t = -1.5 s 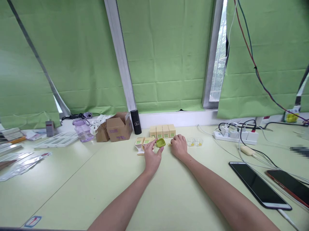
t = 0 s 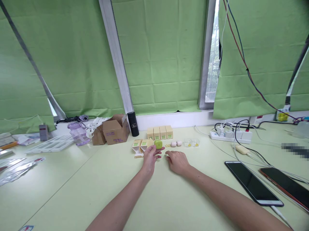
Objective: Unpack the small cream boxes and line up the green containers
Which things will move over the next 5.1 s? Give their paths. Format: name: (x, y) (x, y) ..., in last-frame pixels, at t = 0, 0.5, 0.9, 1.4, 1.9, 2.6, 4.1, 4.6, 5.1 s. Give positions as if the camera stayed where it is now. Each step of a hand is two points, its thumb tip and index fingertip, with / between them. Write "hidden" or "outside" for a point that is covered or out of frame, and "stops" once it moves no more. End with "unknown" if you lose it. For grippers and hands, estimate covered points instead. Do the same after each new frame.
left hand: (157, 144)/(158, 147) (158, 144)/(158, 148) (161, 140)/(161, 141) (163, 145)/(164, 148) (162, 147)/(163, 148) (149, 142)/(152, 136) (161, 162)/(164, 163) stops
right hand: (169, 157)/(167, 157) (167, 174)/(164, 174) (167, 174)/(164, 174) (168, 174)/(165, 176) (168, 175)/(165, 176) (168, 175)/(165, 175) (177, 137)/(174, 133) (173, 137)/(170, 130) (174, 137)/(171, 132)

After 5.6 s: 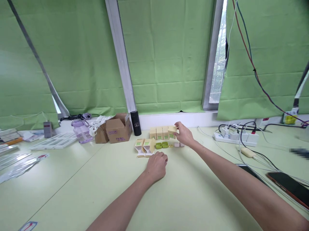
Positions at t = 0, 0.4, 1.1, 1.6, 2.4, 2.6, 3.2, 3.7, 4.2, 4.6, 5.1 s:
small cream box: (173, 132) (175, 154) (173, 157) (173, 158) (173, 157) (173, 157) (172, 153) stops
left hand: (164, 163)/(167, 164) (165, 162)/(167, 162) (165, 160)/(169, 152) (164, 160)/(167, 156) (171, 162)/(167, 149) (171, 161)/(168, 150) (172, 157)/(169, 149) (170, 158)/(173, 155) (170, 158)/(174, 155) stops
right hand: (175, 132)/(175, 125) (180, 155)/(179, 145) (180, 164)/(177, 150) (182, 159)/(180, 155) (184, 158)/(180, 149) (184, 156)/(180, 148) (180, 157)/(180, 148) (178, 160)/(180, 150) (180, 159)/(181, 151) (182, 157)/(182, 150) (187, 151)/(186, 144)

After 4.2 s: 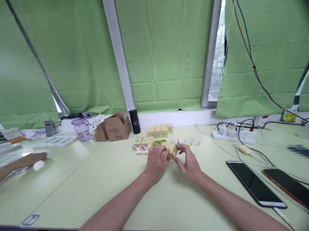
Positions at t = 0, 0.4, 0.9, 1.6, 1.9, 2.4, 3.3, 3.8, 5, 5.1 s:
small cream box: (169, 151) (169, 151) (171, 150) (170, 151) (168, 151) (168, 152) (169, 151) (168, 150) (161, 142) (161, 142)
green plastic lid with yellow loop: hidden hidden hidden (170, 151) (169, 151) (169, 152) (173, 151) (179, 148) (178, 155) (178, 155)
clear plastic cup: hidden hidden hidden hidden hidden hidden hidden (175, 150) (178, 161) (178, 161)
left hand: (167, 155)/(170, 152) (165, 156)/(169, 149) (165, 156)/(170, 150) (166, 158)/(169, 143) (166, 157)/(167, 143) (166, 158)/(168, 144) (168, 157)/(171, 145) (166, 155)/(168, 142) (157, 144)/(157, 140) (157, 143)/(159, 141)
right hand: (176, 156)/(177, 148) (178, 154)/(178, 148) (183, 149)/(182, 141) (184, 152)/(175, 146) (180, 153)/(173, 150) (178, 157)/(172, 151) (176, 150)/(177, 155) (182, 144)/(182, 148) (179, 151)/(178, 154) (179, 151)/(178, 154)

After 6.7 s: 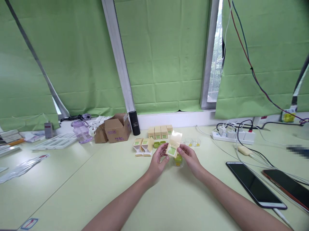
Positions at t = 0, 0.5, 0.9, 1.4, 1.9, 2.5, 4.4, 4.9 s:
small cream box: (173, 145) (172, 146) (171, 147) (172, 148) (173, 148) (173, 148) (178, 157) (174, 147)
left hand: (170, 155)/(169, 144) (170, 155)/(169, 145) (170, 155)/(169, 145) (170, 157)/(168, 145) (166, 152)/(168, 147) (172, 159)/(168, 148) (164, 159)/(172, 158) (165, 155)/(169, 151)

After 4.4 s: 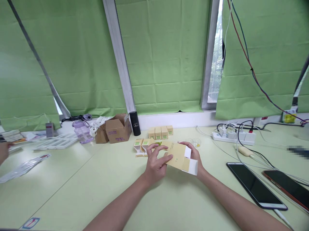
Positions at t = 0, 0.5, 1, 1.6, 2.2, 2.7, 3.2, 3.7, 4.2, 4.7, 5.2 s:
small cream box: (179, 157) (174, 147) (150, 158) (144, 166) (147, 167) (144, 164) stops
green plastic lid with yellow loop: (178, 158) (178, 158) (178, 158) (178, 158) (178, 158) (178, 158) (173, 150) (175, 149) (175, 150) stops
clear plastic cup: (178, 164) (178, 164) (178, 164) (178, 164) (178, 164) (178, 163) (173, 156) (176, 154) stops
left hand: (164, 159)/(173, 158) (166, 155)/(169, 152) (147, 159)/(144, 163) (140, 165)/(134, 175) (149, 158)/(146, 159) (178, 164)/(178, 154) (173, 153)/(171, 146) (169, 149)/(171, 147) (170, 151)/(172, 147) (169, 149)/(170, 146) (170, 149)/(169, 147)

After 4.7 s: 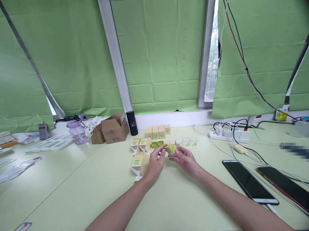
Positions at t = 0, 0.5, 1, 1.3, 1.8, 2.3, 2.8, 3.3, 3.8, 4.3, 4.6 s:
green plastic lid with yellow loop: (171, 149) (170, 151) (170, 154) (170, 154) (170, 153) (161, 146) (163, 149) stops
clear plastic cup: (172, 153) (173, 153) (174, 154) (174, 155) (174, 154) (177, 147) (196, 142) (196, 146) stops
left hand: (165, 149)/(167, 145) (167, 149)/(166, 147) (167, 152)/(166, 155) (166, 154)/(167, 157) (165, 154)/(167, 155) (157, 144)/(156, 147) (160, 146)/(159, 148) (162, 146)/(160, 149) (162, 146)/(161, 149) (162, 147)/(161, 150) (164, 150)/(164, 150)
right hand: (176, 151)/(172, 147) (172, 156)/(174, 145) (172, 160)/(171, 148) (171, 160)/(170, 149) (171, 158)/(170, 148) (177, 151)/(177, 142) (197, 145)/(194, 138) (202, 149)/(197, 146) (202, 149)/(196, 145) (192, 144)/(187, 136) (175, 156)/(168, 148)

